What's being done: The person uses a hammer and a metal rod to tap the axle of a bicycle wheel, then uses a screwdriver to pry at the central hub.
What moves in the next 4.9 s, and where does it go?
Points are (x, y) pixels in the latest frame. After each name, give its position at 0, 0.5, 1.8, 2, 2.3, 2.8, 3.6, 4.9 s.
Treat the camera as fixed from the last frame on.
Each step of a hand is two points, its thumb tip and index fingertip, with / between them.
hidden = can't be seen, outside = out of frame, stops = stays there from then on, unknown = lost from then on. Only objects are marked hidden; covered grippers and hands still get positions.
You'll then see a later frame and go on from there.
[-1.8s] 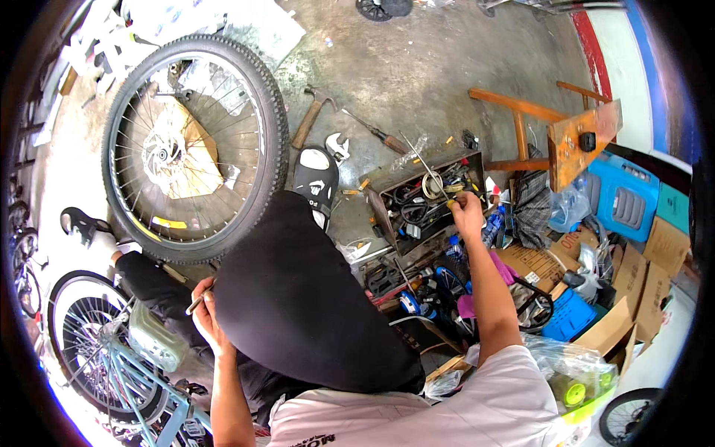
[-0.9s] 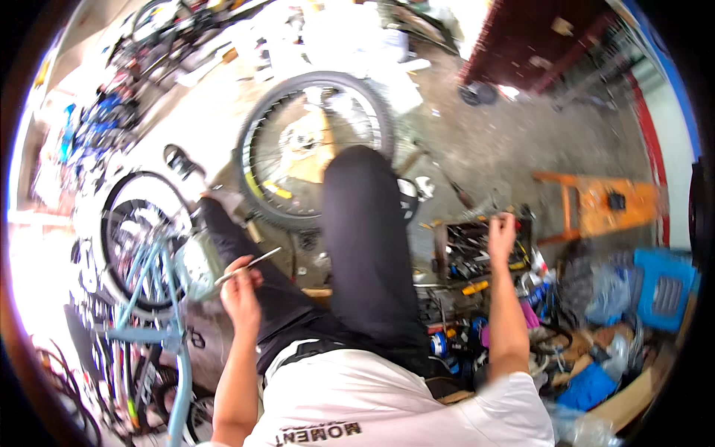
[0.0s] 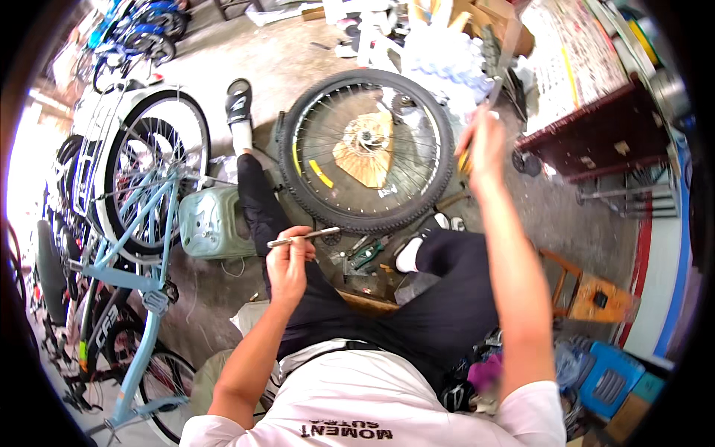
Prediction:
yellow and black screwdriver: (487, 110) (383, 193) (401, 156) (396, 146) (391, 142) (386, 163) (342, 161) (370, 77)
metal rod: (304, 237) (313, 238) (326, 234) (324, 233) (321, 232) (322, 233) hidden (355, 85)
left hand: (297, 236)/(307, 230) (310, 235)/(316, 233) (324, 235)/(327, 232) (323, 233)/(327, 231) (323, 232)/(326, 228) (322, 230)/(326, 229) (349, 163)/(332, 154) (372, 30)/(367, 52)
right hand: (484, 106)/(467, 124) (377, 191)/(379, 195) (393, 151)/(398, 146) (393, 139)/(390, 141) (389, 138)/(384, 142) (381, 156)/(377, 153) (346, 148)/(344, 153) (418, 174)/(420, 168)

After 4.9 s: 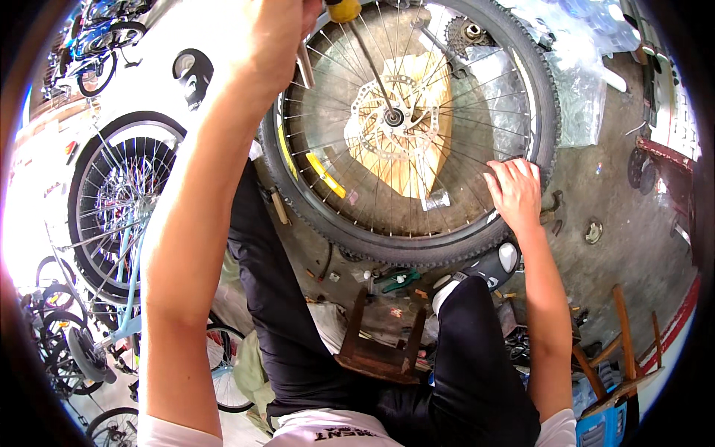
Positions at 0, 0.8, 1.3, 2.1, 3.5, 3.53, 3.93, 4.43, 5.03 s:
yellow and black screwdriver: (352, 25) (321, 26) (280, 61) (275, 57) (383, 234) (383, 239) (381, 238) (389, 218) (417, 201)
metal rod: (304, 65) (287, 61) (261, 107) (257, 101) (333, 306) (338, 308) (363, 285) (382, 244) (397, 234)
small hub dust cap: (393, 116) (393, 116) (393, 116) (393, 116) (393, 116) (393, 116) (393, 116) (388, 118) (449, 78)
left hand: outside outside (163, 19)/(214, 31) (167, 13)/(207, 28) (389, 365)/(364, 292) (387, 363)/(366, 296) (387, 310)/(373, 282) (402, 253)/(385, 251) (420, 241)/(400, 231)
right hand: (489, 175)/(493, 165) (490, 173)/(493, 164) (490, 173)/(493, 165) (490, 172)/(493, 165) (490, 171)/(492, 166) (490, 171)/(492, 166) (489, 171)/(491, 165) (493, 172)/(494, 164) (430, 247)/(423, 226)

